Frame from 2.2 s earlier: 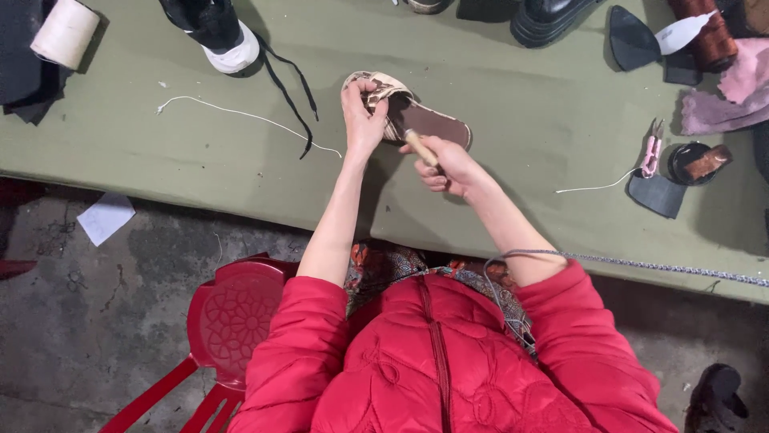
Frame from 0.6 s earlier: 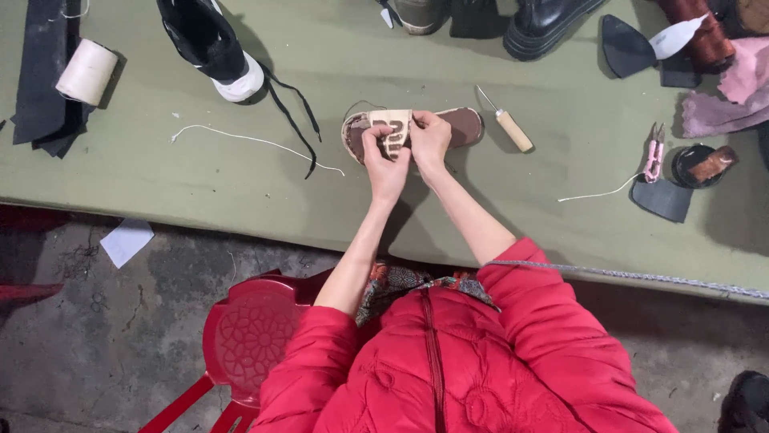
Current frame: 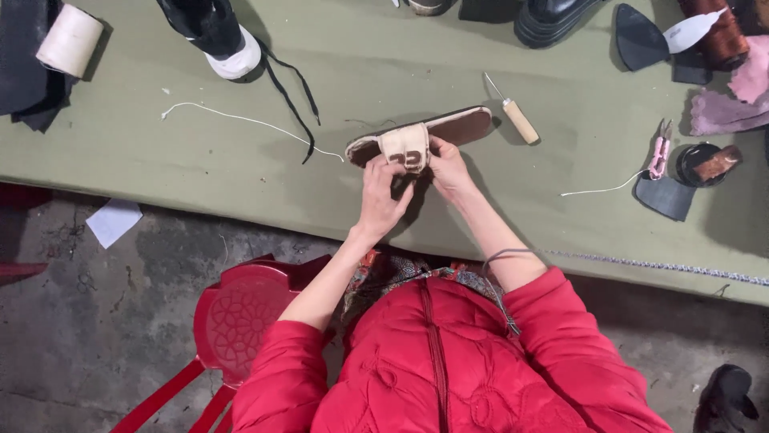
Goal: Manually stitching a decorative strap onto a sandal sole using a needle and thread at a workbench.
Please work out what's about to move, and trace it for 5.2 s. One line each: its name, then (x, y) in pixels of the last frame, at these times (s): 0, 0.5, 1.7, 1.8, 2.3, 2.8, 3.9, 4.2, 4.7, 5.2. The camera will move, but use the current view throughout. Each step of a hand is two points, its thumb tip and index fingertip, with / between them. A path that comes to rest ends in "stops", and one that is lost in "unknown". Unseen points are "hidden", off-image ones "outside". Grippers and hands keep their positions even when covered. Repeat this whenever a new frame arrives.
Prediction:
brown slide sandal with beige strap: (417, 137) (410, 119) (420, 102) (421, 102) (420, 101) (420, 101) (418, 95) (418, 97) (417, 92) (410, 78)
thin brown stitching thread: (367, 121) hidden (408, 88) (408, 88) (408, 87) (407, 87) (404, 79) (405, 79) hidden hidden
left hand: (412, 180)/(402, 174) (395, 143)/(384, 143) (395, 128)/(383, 139) (396, 127)/(383, 139) (396, 127)/(383, 140) (396, 127)/(382, 139) (395, 124)/(382, 136) (393, 124)/(376, 128) (380, 81)/(383, 86) (355, 88)/(370, 87)
right hand: (406, 146)/(411, 140) (430, 105)/(417, 105) (408, 104)/(413, 101) (406, 107)/(410, 102) (405, 100)/(411, 95) (406, 101)/(412, 97) (406, 93)/(407, 93) (404, 96)/(404, 98) (424, 103)/(421, 99) (409, 106)/(403, 102)

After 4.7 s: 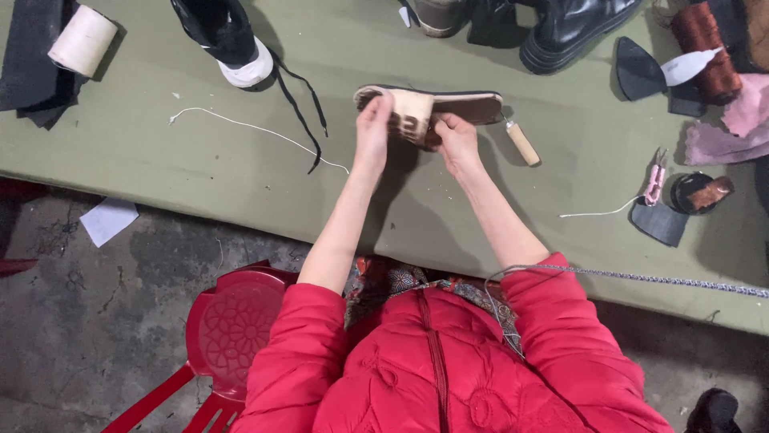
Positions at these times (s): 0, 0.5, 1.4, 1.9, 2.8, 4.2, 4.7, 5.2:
brown slide sandal with beige strap: (425, 111) (418, 96) (430, 133) (418, 128) (439, 116) (430, 135) (415, 135) (411, 136)
thin brown stitching thread: hidden hidden (418, 112) hidden hidden (443, 122) (407, 95) (405, 93)
left hand: (390, 98)/(393, 103) (364, 103)/(379, 102) (392, 108)/(397, 110) (390, 107)/(393, 110) (393, 104)/(395, 106) (385, 86)/(383, 95) (395, 90)/(391, 99) (381, 94)/(386, 106)
right hand: (431, 121)/(428, 117) (420, 125)/(413, 121) (443, 114)/(446, 121) (432, 113)/(427, 118) (416, 107)/(416, 110) (455, 128)/(460, 115) (419, 145)/(422, 134) (410, 129)/(410, 131)

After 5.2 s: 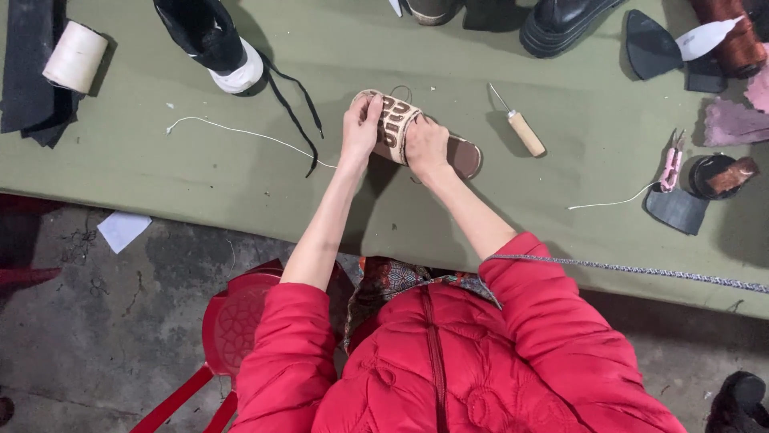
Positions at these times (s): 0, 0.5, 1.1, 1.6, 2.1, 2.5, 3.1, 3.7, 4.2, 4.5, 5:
brown slide sandal with beige strap: (411, 137) (408, 144) (403, 156) (403, 157) (403, 157) (403, 154) (422, 139) (419, 137) (433, 132) (435, 125) (429, 127)
thin brown stitching thread: (402, 91) (400, 101) (394, 113) (394, 114) (394, 112) (394, 109) (402, 108) (411, 115) (434, 115) (442, 111) hidden
left hand: (376, 96)/(382, 109) (375, 128)/(382, 137) (373, 152)/(381, 161) (373, 154)/(379, 164) (372, 153)/(379, 162) (365, 141)/(373, 149) (365, 111)/(375, 111) (372, 114)/(380, 111) (385, 110)/(390, 110) (391, 86)/(392, 92) (396, 89)/(397, 97)
right hand: (410, 129)/(409, 131) (411, 151)/(411, 153) (394, 148)/(404, 154) (393, 155)/(401, 151) (393, 157)/(401, 154) (404, 167)/(409, 162) (423, 115)/(416, 125) (426, 107)/(432, 111) (451, 105)/(456, 113) (454, 117)/(460, 118) (433, 113)/(430, 105)

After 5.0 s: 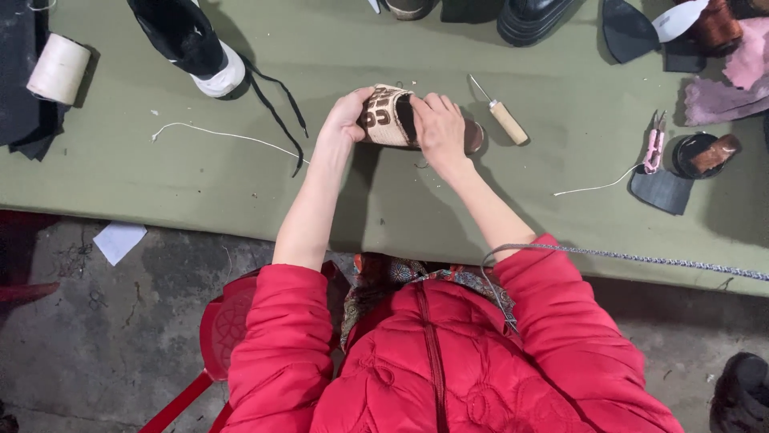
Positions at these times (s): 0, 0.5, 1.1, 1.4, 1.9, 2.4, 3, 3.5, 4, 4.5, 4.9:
brown slide sandal with beige strap: (412, 123) (411, 120) (409, 123) (410, 130) (404, 147) (404, 151) (404, 147) (403, 146) (400, 132) stops
thin brown stitching thread: hidden hidden hidden hidden hidden hidden (404, 139) (398, 122) (392, 104) (405, 107) (405, 101)
left hand: (378, 87)/(380, 95) (377, 85)/(380, 91) (374, 89)/(381, 94) (371, 109)/(380, 120) (385, 159)/(378, 162) (384, 165)/(379, 165) (383, 160)/(380, 158) (383, 158)/(380, 156) (359, 102)/(361, 107) (359, 100)/(354, 104) (388, 106)/(401, 96)
right hand: (415, 108)/(411, 101) (414, 102)/(411, 95) (420, 109)/(415, 114) (418, 137)/(413, 131) (394, 156)/(409, 155) (393, 161)/(408, 159) (399, 161)/(409, 165) (408, 165)/(410, 168) (407, 131)/(405, 125) (410, 109)/(406, 109) (412, 108)/(408, 108)

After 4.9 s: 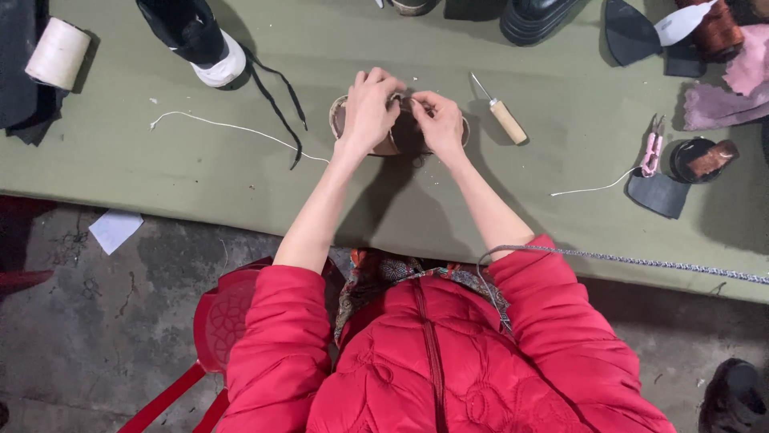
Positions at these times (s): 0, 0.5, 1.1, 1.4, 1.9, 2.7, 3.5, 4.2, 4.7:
left hand: (389, 100)/(403, 91) (389, 107)/(393, 105) (386, 108)/(387, 103) (383, 104)/(382, 106) (383, 104)/(381, 106) (385, 104)/(385, 104) (396, 107)/(397, 105) stops
right hand: (413, 103)/(409, 103) (418, 118)/(410, 113) (421, 123)/(427, 106) (422, 117)/(425, 119) (413, 123)/(423, 124) (426, 121)/(430, 124) (407, 104)/(407, 106) (407, 109)/(406, 116) (406, 110)/(403, 115)

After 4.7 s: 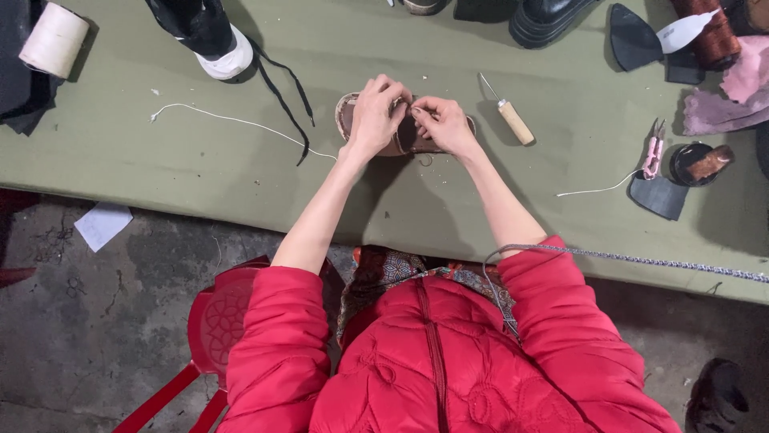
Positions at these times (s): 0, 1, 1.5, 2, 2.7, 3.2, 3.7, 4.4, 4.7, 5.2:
thin brown stitching thread: (411, 106) (410, 102) (410, 103) (409, 105) (409, 108) (407, 111) (402, 107) (399, 125) (399, 129) (402, 99)
left hand: (401, 101)/(407, 101) (404, 114)/(404, 111) (403, 112)/(403, 109) (398, 108)/(402, 106) (405, 117)/(404, 114) (401, 124)/(400, 121) (394, 115)/(392, 121) (398, 136)/(393, 139) (401, 141)/(396, 142) (374, 101)/(372, 96)
right hand: (414, 110)/(410, 115) (416, 109)/(410, 113) (415, 107)/(410, 114) (416, 106)/(412, 111) (413, 114)/(408, 114) (414, 112)/(409, 113) (417, 116)/(405, 110) (406, 126)/(409, 141) (403, 130)/(400, 134) (406, 144)/(406, 139)

